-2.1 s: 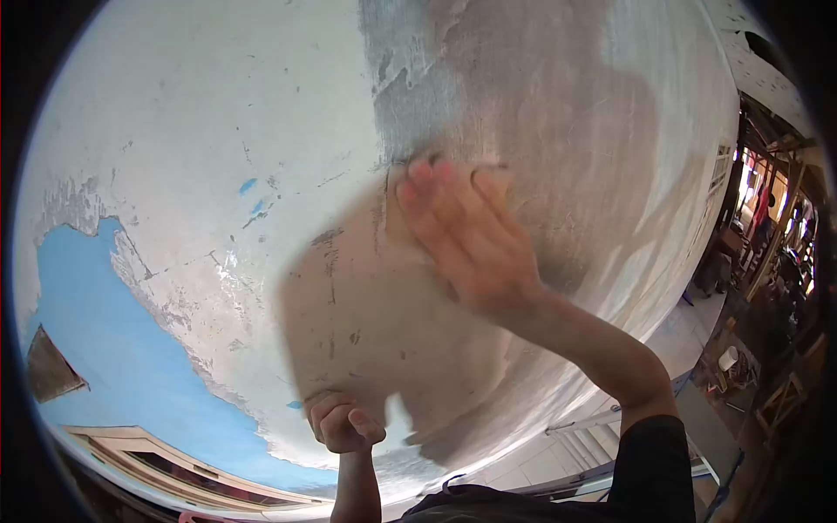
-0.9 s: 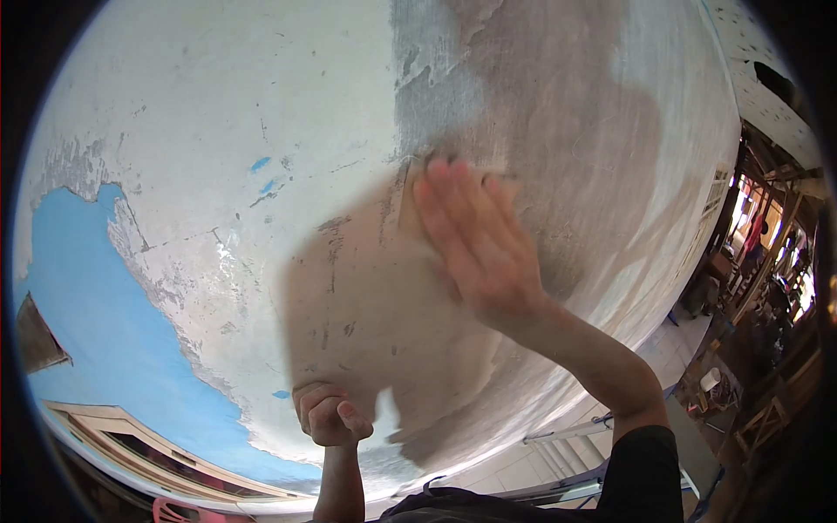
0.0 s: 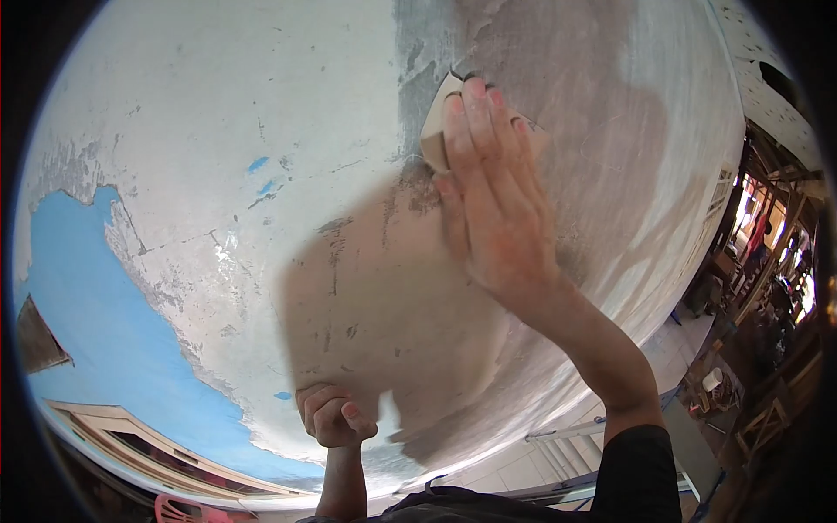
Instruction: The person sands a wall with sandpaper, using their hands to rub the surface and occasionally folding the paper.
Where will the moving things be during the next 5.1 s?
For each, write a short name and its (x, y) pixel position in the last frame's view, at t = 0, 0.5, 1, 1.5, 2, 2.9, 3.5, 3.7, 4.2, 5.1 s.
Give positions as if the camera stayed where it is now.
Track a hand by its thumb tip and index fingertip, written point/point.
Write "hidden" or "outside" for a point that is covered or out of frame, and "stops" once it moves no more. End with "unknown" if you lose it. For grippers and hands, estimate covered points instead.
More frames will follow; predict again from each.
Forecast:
folded tan sandpaper sheet: (477, 135) (467, 209) (487, 209) (527, 150) (497, 218) (501, 181) (487, 177) (479, 153) (478, 127) (459, 239)
right hand: (452, 181)/(450, 115) (443, 231)/(436, 170) (471, 234)/(464, 176) (494, 185)/(504, 122) (466, 244)/(465, 192) (453, 250)/(482, 152) (431, 258)/(460, 150) (433, 244)/(454, 133) (419, 227)/(446, 107) (413, 307)/(421, 210)

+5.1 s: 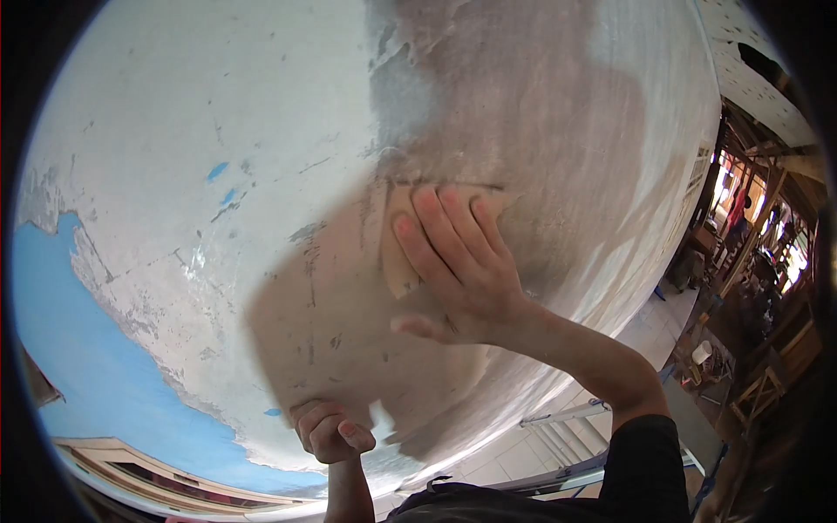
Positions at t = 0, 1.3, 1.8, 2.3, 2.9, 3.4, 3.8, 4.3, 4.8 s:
folded tan sandpaper sheet: (442, 235) (479, 136) (463, 194) (480, 187) (496, 155) (463, 187) (463, 154) (436, 150) (423, 228)
left hand: (343, 422)/(339, 420) (424, 193)/(470, 137) (416, 239)/(449, 194) (425, 231)/(458, 183) (444, 211)/(473, 152) (410, 245)/(430, 193) (422, 222)/(437, 168) (399, 219)/(412, 179) (380, 275)/(401, 240)
right hand: (398, 312)/(399, 207) (479, 203)/(477, 146) (476, 238)/(466, 189) (462, 258)/(480, 179) (458, 262)/(509, 146) (432, 306)/(473, 183) (430, 297)/(472, 152) (453, 214)/(439, 162) (441, 256)/(415, 224)

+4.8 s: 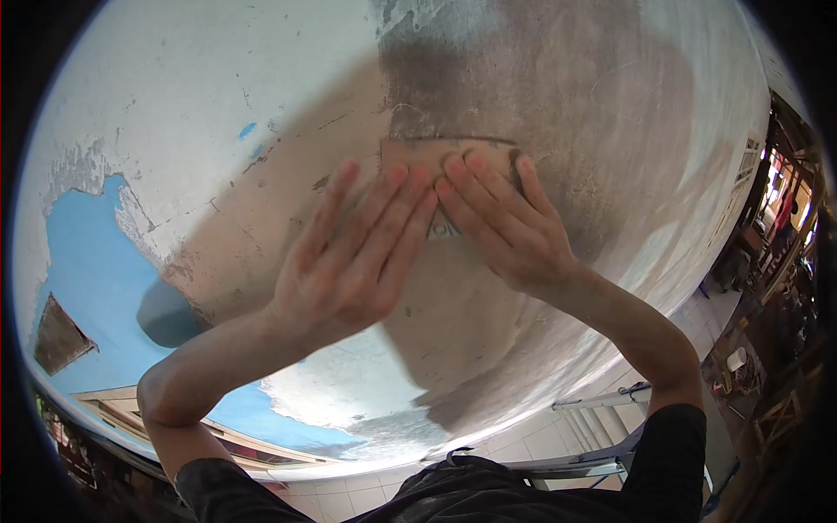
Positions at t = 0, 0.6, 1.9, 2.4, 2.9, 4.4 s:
folded tan sandpaper sheet: (447, 183) (431, 124) (435, 165) (441, 184) (458, 168) (439, 194)
left hand: (404, 225)/(425, 192) (397, 182)/(415, 143) (408, 225)/(429, 190) (411, 234)/(427, 203) (407, 215)/(430, 179) (412, 246)/(426, 208)
right hand: (467, 212)/(440, 178) (481, 168)/(445, 130) (470, 206)/(440, 178) (473, 223)/(447, 198) (477, 208)/(455, 178) (469, 221)/(440, 196)

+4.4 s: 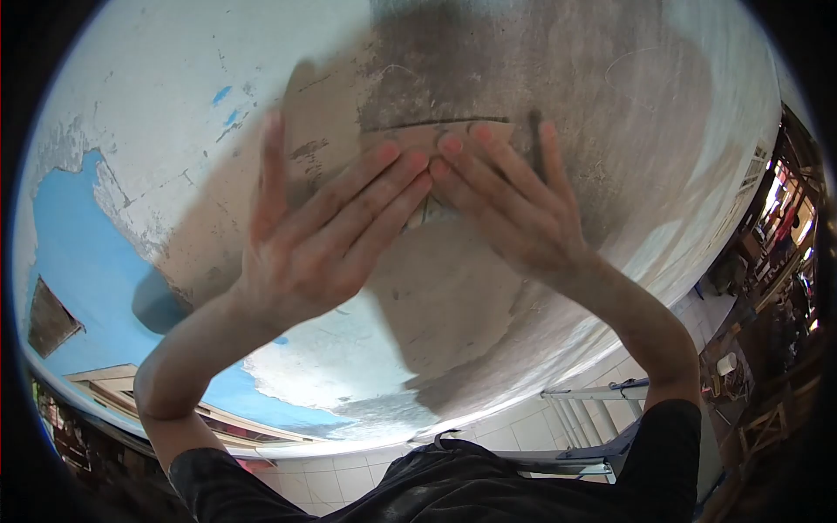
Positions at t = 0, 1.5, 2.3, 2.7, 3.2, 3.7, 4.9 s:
folded tan sandpaper sheet: (435, 167) (455, 165) (462, 162) (473, 166) (477, 112) (473, 112) (469, 155)
left hand: (403, 223)/(420, 182) (413, 224)/(443, 168) (426, 221)/(455, 166) (431, 220)/(459, 168) (445, 184)/(465, 119) (446, 182)/(463, 117) (438, 208)/(459, 153)
right hand: (468, 200)/(436, 169) (447, 255)/(461, 160) (445, 271)/(469, 168) (449, 272)/(478, 170) (443, 236)/(480, 124) (441, 234)/(482, 118) (441, 262)/(474, 159)

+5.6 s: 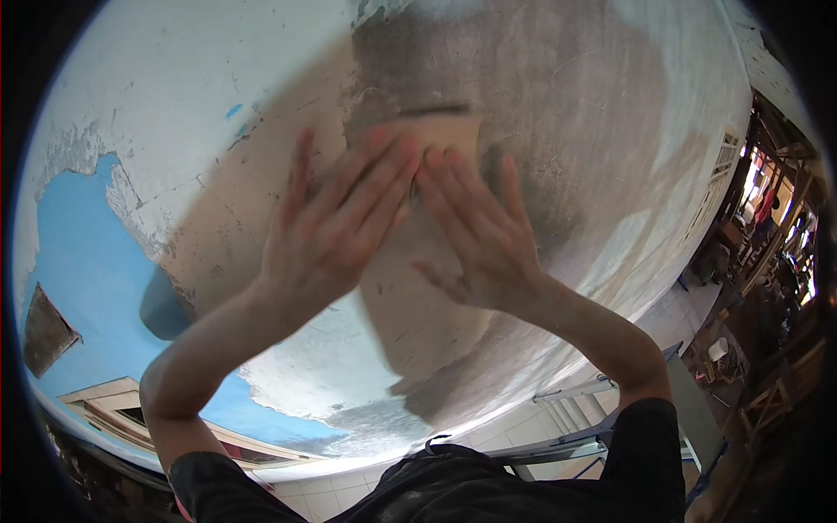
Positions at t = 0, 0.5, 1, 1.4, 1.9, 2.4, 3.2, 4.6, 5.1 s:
folded tan sandpaper sheet: (418, 157) (405, 145) (429, 100) (447, 114) (456, 153) (489, 99) (494, 84) hidden hidden
left hand: (394, 204)/(408, 155) (376, 203)/(389, 154) (400, 177)/(411, 127) (415, 184)/(435, 137) (427, 198)/(455, 156) (452, 145)/(481, 112) (461, 114)/(476, 77) unknown
right hand: (414, 247)/(428, 161) (401, 243)/(419, 151) (404, 216)/(440, 119) (422, 230)/(459, 132) (438, 250)/(464, 168) (453, 200)/(495, 114) (491, 178)/(514, 107) unknown

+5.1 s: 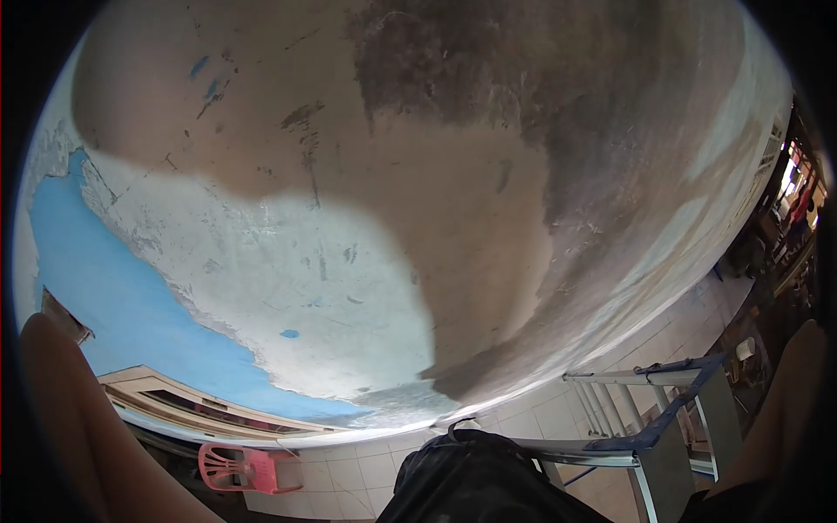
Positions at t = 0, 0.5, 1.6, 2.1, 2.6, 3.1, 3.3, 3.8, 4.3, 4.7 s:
folded tan sandpaper sheet: hidden hidden (428, 173) (448, 180) (499, 86) (468, 99) (462, 140) (472, 138) (481, 55) (498, 84)

